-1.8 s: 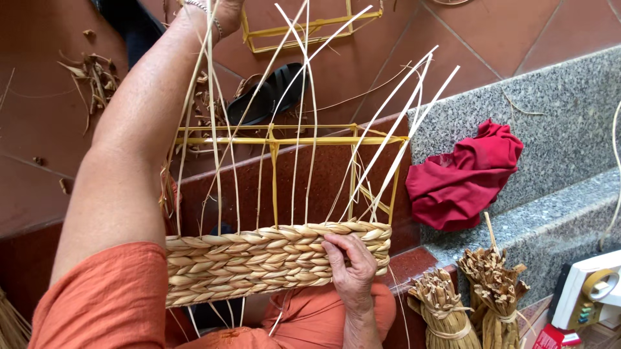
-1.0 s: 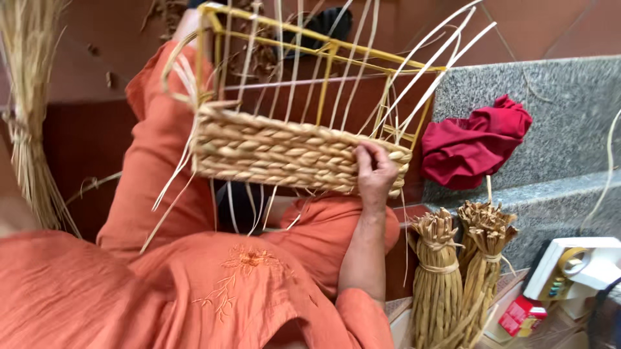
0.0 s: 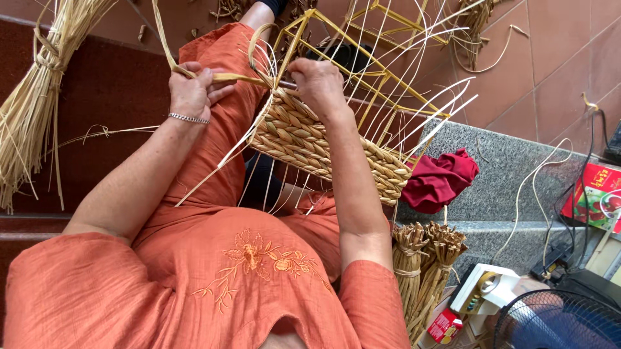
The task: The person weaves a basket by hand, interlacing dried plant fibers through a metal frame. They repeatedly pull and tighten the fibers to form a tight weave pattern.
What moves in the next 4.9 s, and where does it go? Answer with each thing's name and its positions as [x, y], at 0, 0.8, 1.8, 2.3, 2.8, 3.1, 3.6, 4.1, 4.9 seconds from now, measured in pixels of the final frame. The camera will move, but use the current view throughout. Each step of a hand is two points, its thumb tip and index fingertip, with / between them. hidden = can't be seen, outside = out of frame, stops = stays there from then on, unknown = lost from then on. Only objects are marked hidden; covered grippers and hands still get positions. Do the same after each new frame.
long dried fiber strand: [199, 76] [220, 67] [229, 71] [267, 79] [288, 86] [280, 84] [273, 78] [282, 70] [303, 76]
left hand: [208, 65]/[197, 61] [215, 59]/[208, 52] [203, 44]/[199, 50] [234, 67]/[228, 62] [267, 52]/[265, 62] [258, 62]/[250, 57] [264, 69]/[261, 57] [283, 78]/[283, 74] [292, 90]/[300, 56]
right hand: [296, 71]/[289, 70] [296, 83]/[288, 80] [309, 64]/[298, 59] [394, 53]/[399, 38] [456, 148]/[467, 148] [450, 181]/[462, 182] [356, 114]/[362, 106] [292, 93]/[298, 96] [324, 67]/[330, 59]

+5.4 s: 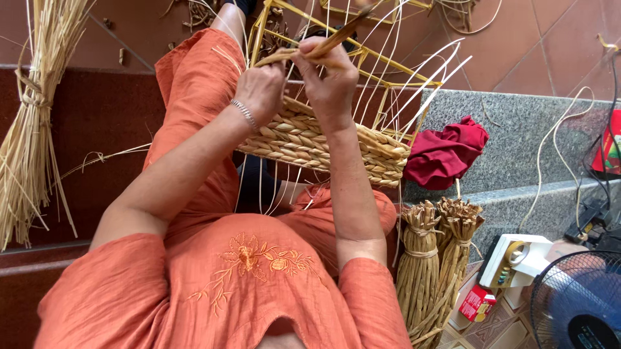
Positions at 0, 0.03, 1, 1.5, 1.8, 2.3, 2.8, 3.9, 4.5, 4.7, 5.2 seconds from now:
long dried fiber strand: [281, 56] [282, 57] [285, 95] [286, 111] [288, 125] [318, 98] [282, 58] [286, 95] [283, 101] [281, 97] [280, 94]
left hand: [276, 83]/[272, 82] [278, 82]/[274, 80] [268, 86]/[264, 82] [267, 78]/[266, 58] [274, 79]/[276, 58] [269, 102]/[282, 95] [267, 80]/[271, 68] [276, 99]/[270, 96] stops
right hand: [293, 50]/[300, 48] [293, 50]/[301, 50] [324, 100]/[331, 101] [314, 130]/[310, 137] [304, 170]/[312, 162] [355, 91]/[355, 100] [336, 44]/[338, 35] [291, 91]/[303, 92] [287, 94]/[304, 99] [282, 94]/[300, 98] [282, 95]/[296, 100]

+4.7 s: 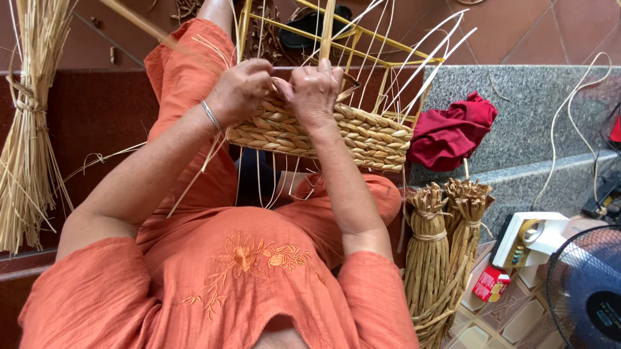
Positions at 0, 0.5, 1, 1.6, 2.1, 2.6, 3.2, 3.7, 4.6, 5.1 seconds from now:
long dried fiber strand: [275, 83] [272, 80] [274, 85] [308, 94] [306, 92] [314, 84] [278, 51] [297, 86] [296, 105] [311, 112]
left hand: [269, 84]/[267, 85] [267, 86]/[267, 83] [268, 74]/[266, 73] [268, 63]/[275, 55] [291, 70]/[290, 72] [283, 95]/[295, 75] [275, 64]/[273, 57] [286, 84]/[289, 81] [285, 76]/[283, 74] [287, 76]/[283, 71]
right hand: [275, 80]/[294, 84] [274, 81]/[289, 86] [276, 80]/[291, 84] [348, 112]/[362, 120] [307, 120]/[315, 103] [336, 79]/[348, 79] [293, 65]/[291, 63] [303, 71]/[299, 62] [308, 105]/[316, 111] [368, 126]/[379, 134]

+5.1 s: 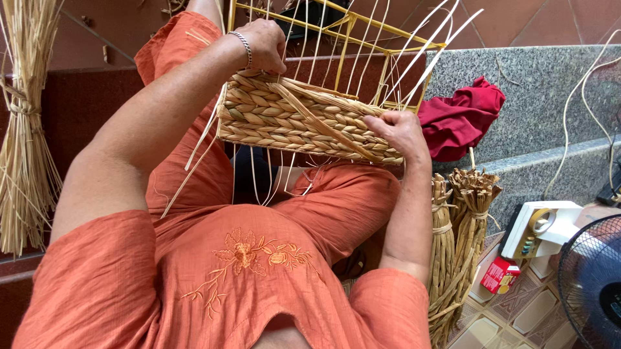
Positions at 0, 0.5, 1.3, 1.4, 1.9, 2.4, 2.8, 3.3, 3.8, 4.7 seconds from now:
long dried fiber strand: [306, 107] [297, 95] [326, 99] [325, 81] [284, 41] [309, 56] [302, 88] [303, 104] [314, 107] [322, 99]
left hand: [280, 70]/[275, 65] [278, 69]/[274, 63] [288, 93]/[285, 89] [288, 91]/[285, 88] [286, 64]/[285, 57] [299, 85]/[301, 76] [292, 88]/[286, 85] [292, 70]/[288, 54] [212, 42]/[202, 41] [298, 91]/[303, 94]
right hand: [364, 119]/[377, 126] [305, 111]/[320, 117] [354, 96]/[357, 97] [358, 69]/[357, 72] [309, 46]/[316, 25] [306, 77]/[301, 61] [312, 80]/[330, 82] [314, 102]/[324, 112] [335, 105]/[348, 112] [335, 107]/[338, 101]

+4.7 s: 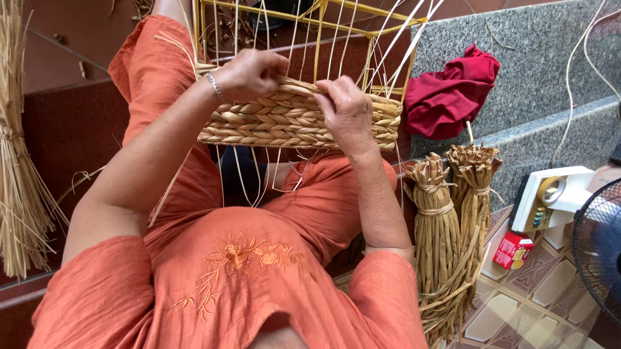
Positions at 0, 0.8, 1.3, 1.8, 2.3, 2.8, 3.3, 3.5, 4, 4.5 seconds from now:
long dried fiber strand: [301, 87] [289, 51] [299, 69] [295, 84] [289, 85] [292, 88] [305, 97] [317, 103] [319, 106] [311, 104]
left hand: [276, 82]/[281, 85] [277, 65]/[282, 64] [291, 78]/[292, 75] [279, 84]/[278, 78] [278, 90]/[272, 83] [273, 71]/[270, 69] [274, 71]/[274, 43] [276, 69]/[277, 63] [275, 69]/[275, 67] [272, 67]/[270, 68]
right hand: [314, 94]/[317, 88] [305, 50]/[302, 50] [311, 63]/[298, 50] [300, 68]/[313, 67] [297, 82]/[303, 79] [301, 83]/[316, 89] [329, 103]/[336, 109] [355, 97]/[360, 101] [367, 98]/[375, 106] [402, 104]/[406, 101]

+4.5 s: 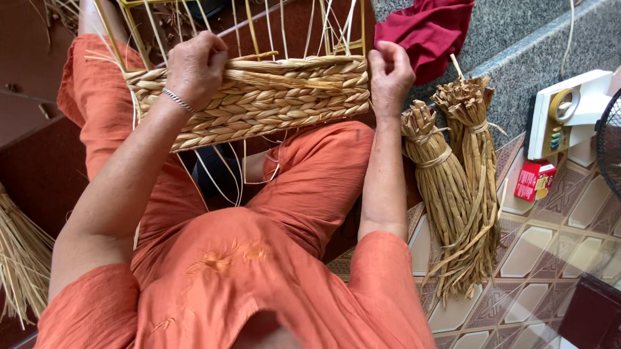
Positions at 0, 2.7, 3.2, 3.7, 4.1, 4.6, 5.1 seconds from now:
partly woven basket on yellow metal frame: [250, 70] [266, 72] [260, 81] [258, 63] [260, 53] [258, 82] [258, 82]
long dried fiber strand: [277, 80] [294, 91] [291, 100] [287, 76] [291, 58] [288, 85] [288, 85]
long dried fiber strand: hidden hidden hidden hidden outside [178, 162] [275, 185]
right hand: [373, 51]/[376, 46] [355, 67]/[358, 62] [357, 74]/[360, 68] [359, 58]/[360, 56] [337, 54]/[339, 51] [191, 239]/[171, 225] [422, 139]/[414, 131]

